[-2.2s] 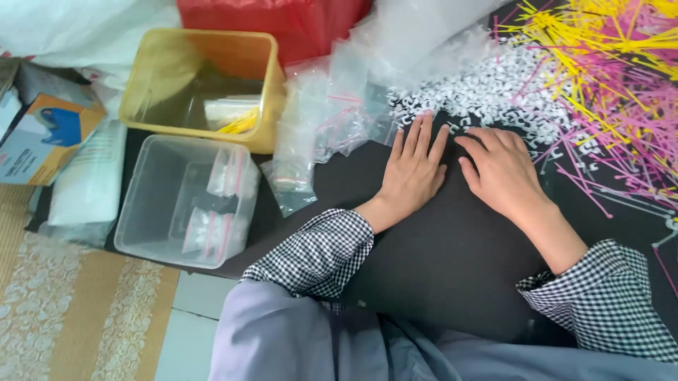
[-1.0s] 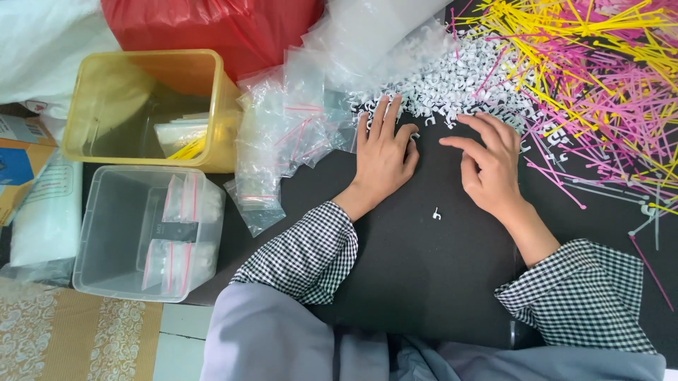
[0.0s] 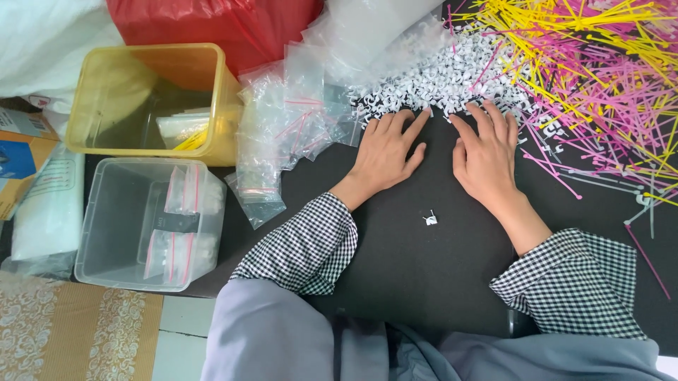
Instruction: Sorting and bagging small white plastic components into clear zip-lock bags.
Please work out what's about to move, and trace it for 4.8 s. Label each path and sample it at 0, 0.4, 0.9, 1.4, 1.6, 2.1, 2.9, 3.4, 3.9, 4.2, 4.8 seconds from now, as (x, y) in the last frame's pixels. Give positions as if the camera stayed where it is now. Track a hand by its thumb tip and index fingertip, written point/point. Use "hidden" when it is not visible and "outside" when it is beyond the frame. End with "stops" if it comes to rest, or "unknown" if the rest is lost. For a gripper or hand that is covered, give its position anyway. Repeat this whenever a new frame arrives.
white plastic cable clip: hidden (437, 156) (441, 193) (441, 193) (441, 193) (441, 193) (441, 193) (441, 193) hidden hidden hidden
white plastic cable clip: hidden (425, 117) (439, 164) (432, 190) (432, 190) (432, 190) (432, 190) (432, 190) hidden hidden hidden
white plastic cable clip: hidden hidden hidden hidden hidden (446, 118) (446, 135) (445, 186) (445, 186) (445, 186) hidden
left hand: (423, 143)/(428, 111) (420, 143)/(422, 121) (431, 168)/(432, 169) (405, 131)/(404, 109) (402, 130)/(397, 112) (405, 132)/(416, 124) (401, 138)/(408, 115) (407, 147)/(420, 136) (410, 138)/(417, 115) (402, 134)/(392, 112) (402, 136)/(400, 126)
right hand: (461, 137)/(452, 119) (466, 143)/(443, 150) (478, 136)/(460, 124) (446, 141)/(450, 114) (447, 142)/(449, 119) (450, 140)/(453, 116) (470, 141)/(454, 132) (456, 138)/(453, 112) (450, 138)/(450, 115) (454, 139)/(450, 120) (468, 132)/(458, 132)

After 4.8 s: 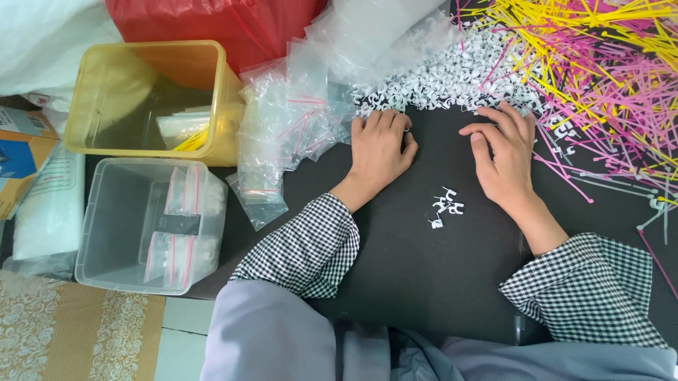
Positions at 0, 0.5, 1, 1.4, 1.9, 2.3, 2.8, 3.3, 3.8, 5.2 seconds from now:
left hand: (406, 137)/(404, 127) (436, 155)/(439, 151) (413, 134)/(401, 101) (415, 134)/(418, 105) (425, 140)/(434, 119) (431, 148)/(433, 124) (432, 149)/(430, 125) (432, 160)/(445, 163) (415, 136)/(415, 115) (436, 154)/(433, 151)
right hand: (475, 133)/(465, 133) (479, 130)/(476, 114) (463, 137)/(464, 115) (460, 138)/(460, 116) (452, 146)/(447, 122) (462, 141)/(458, 115) (486, 142)/(461, 142) (471, 141)/(464, 116) (453, 150)/(445, 127) (446, 150)/(447, 123)

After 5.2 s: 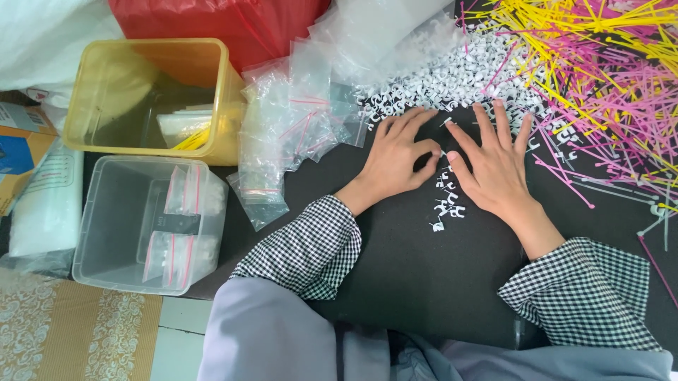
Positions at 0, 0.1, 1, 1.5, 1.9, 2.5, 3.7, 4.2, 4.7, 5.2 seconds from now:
left hand: (438, 156)/(435, 153) (444, 176)/(445, 175) (421, 140)/(404, 107) (432, 169)/(444, 179) (423, 136)/(418, 101) (430, 144)/(437, 119) (423, 145)/(430, 111) (422, 145)/(428, 107) (428, 196)/(426, 163) (322, 208)/(315, 174)
right hand: (448, 152)/(450, 125) (449, 150)/(453, 126) (472, 145)/(460, 142) (467, 148)/(457, 130) (440, 141)/(455, 106) (460, 128)/(458, 116) (471, 146)/(448, 147) (489, 138)/(470, 112) (438, 192)/(427, 171) (349, 206)/(345, 188)

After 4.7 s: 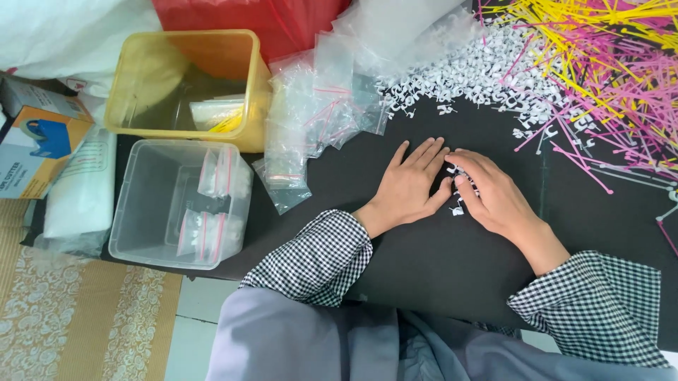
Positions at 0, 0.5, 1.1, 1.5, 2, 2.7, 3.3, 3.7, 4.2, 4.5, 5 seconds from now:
small clear zip-lock bag: hidden (287, 146) (287, 146) (287, 147) (305, 157) (432, 195) (428, 184) (427, 185) (426, 190) (417, 191) (408, 165)
left hand: (450, 182)/(448, 151) (349, 190)/(343, 158) (303, 194)/(292, 168) (297, 192)/(296, 170) (300, 193)/(283, 166) (443, 171)/(448, 165) (437, 169)/(433, 167) (435, 163)/(445, 152) (433, 159)/(449, 173) (434, 169)/(457, 167) (411, 135)/(437, 140)
right hand: (460, 177)/(450, 158) (375, 188)/(371, 172) (308, 178)/(305, 158) (313, 170)/(305, 160) (336, 160)/(320, 155) (455, 168)/(452, 164) (455, 161)/(448, 151) (456, 167)/(455, 166) (448, 173)/(448, 170) (446, 177)/(442, 174) (483, 161)/(481, 139)

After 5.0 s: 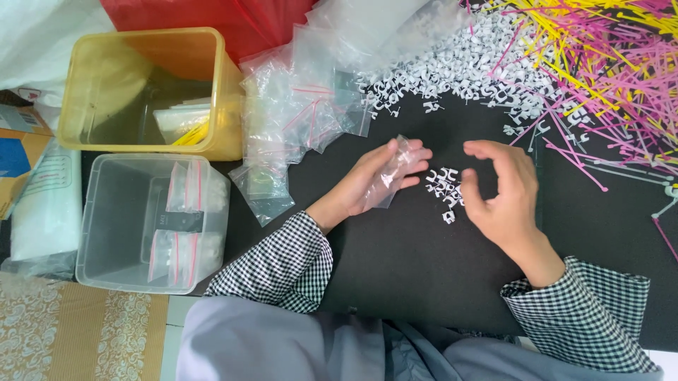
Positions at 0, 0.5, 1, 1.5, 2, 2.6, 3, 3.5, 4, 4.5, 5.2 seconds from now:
small clear zip-lock bag: (390, 174) (389, 170) (396, 177) (404, 190) (383, 171) (399, 175) (412, 206) (404, 187) (385, 164) (409, 208) (408, 206)
white plastic cable clip: hidden hidden (456, 166) (442, 173) hidden hidden hidden hidden hidden hidden hidden
white plastic cable clip: hidden hidden hidden hidden hidden hidden hidden hidden (442, 178) (454, 171) (444, 188)
left hand: (392, 142)/(420, 144) (388, 132)/(421, 139) (398, 145)/(428, 150) (420, 172)/(442, 169) (374, 144)/(413, 138) (398, 137)/(426, 150) (428, 185)/(442, 182) (407, 157)/(434, 157) (377, 126)/(410, 138) (431, 190)/(441, 187) (422, 183)/(443, 183)
right hand: (470, 168)/(466, 145) (450, 199)/(452, 170) (461, 172)/(458, 157) (445, 178)/(452, 152) (454, 167)/(453, 145) (456, 167)/(451, 161) (443, 185)/(437, 178) (463, 167)/(450, 155) (443, 182)/(440, 176) (464, 177)/(461, 157) (452, 185)/(452, 167)

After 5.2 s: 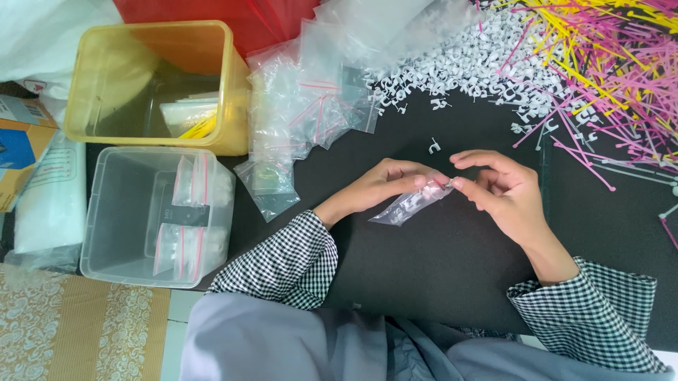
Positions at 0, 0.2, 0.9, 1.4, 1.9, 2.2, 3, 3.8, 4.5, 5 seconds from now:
small clear zip-lock bag: (412, 201) (405, 183) (405, 173) (415, 202) (385, 154) (390, 156) (393, 161) (410, 196) (395, 158) (395, 159)
left hand: (426, 179)/(447, 179) (403, 162)/(433, 155) (402, 146)/(433, 149) (427, 176)/(446, 174) (371, 124)/(409, 124) (380, 122)/(411, 134) (384, 131)/(421, 139) (429, 176)/(447, 169) (387, 125)/(418, 135) (386, 125)/(419, 136)
right hand: (456, 182)/(456, 163) (461, 168)/(454, 160) (456, 170)/(451, 165) (453, 174)/(441, 165) (431, 192)/(428, 170) (444, 180)/(440, 167) (435, 185)/(438, 176) (464, 172)/(457, 169) (437, 183)/(426, 151) (448, 175)/(441, 169)

